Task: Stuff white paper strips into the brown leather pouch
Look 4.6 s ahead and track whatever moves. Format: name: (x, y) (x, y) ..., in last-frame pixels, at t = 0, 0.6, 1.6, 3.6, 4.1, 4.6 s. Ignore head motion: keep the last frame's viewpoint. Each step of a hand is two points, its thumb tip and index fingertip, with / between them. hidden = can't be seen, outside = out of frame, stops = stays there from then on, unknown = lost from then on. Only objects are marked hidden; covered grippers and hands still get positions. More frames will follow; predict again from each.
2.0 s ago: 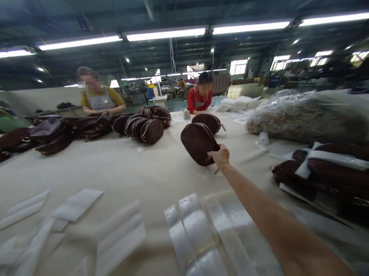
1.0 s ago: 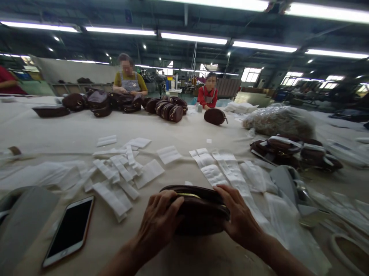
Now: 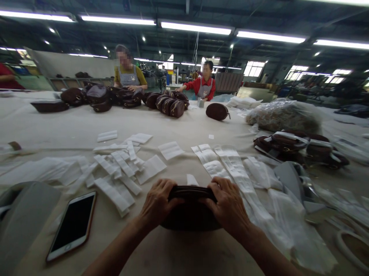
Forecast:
brown leather pouch: (191, 209) (186, 219) (185, 219) (192, 233) (193, 222) (194, 211)
left hand: (182, 195)/(176, 188) (165, 218)/(160, 193) (170, 220)/(161, 201) (190, 218)/(188, 204) unknown
right hand: (201, 194)/(206, 190) (202, 209)/(200, 198) (199, 209)/(198, 198) (196, 220)/(200, 207) (342, 243)/(334, 233) (202, 226)/(195, 204)

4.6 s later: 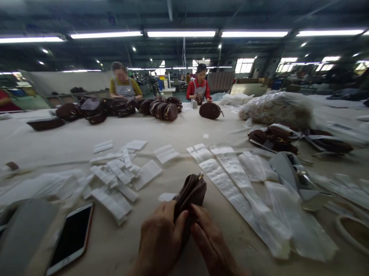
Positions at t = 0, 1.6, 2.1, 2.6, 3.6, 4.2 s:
brown leather pouch: (186, 211) (188, 221) hidden hidden (179, 222) (181, 220)
narrow white paper strip: (119, 172) (119, 172) (119, 172) (118, 171) (178, 206) (179, 210)
left hand: (181, 208)/(181, 209) (197, 222)/(192, 198) unknown

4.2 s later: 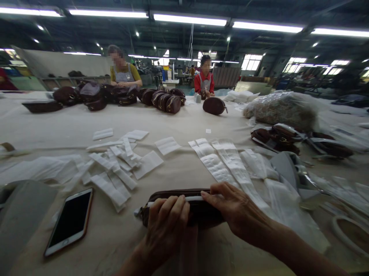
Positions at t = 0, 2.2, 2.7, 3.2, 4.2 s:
narrow white paper strip: (183, 200) hidden (197, 198) (193, 201) (195, 203)
wide white paper strip: (189, 244) (189, 244) (189, 244) (189, 244) (188, 204)
right hand: (221, 202)/(200, 195) (231, 167)/(235, 167) (237, 160)/(241, 161) (190, 177)/(186, 176) (186, 186)/(181, 189)

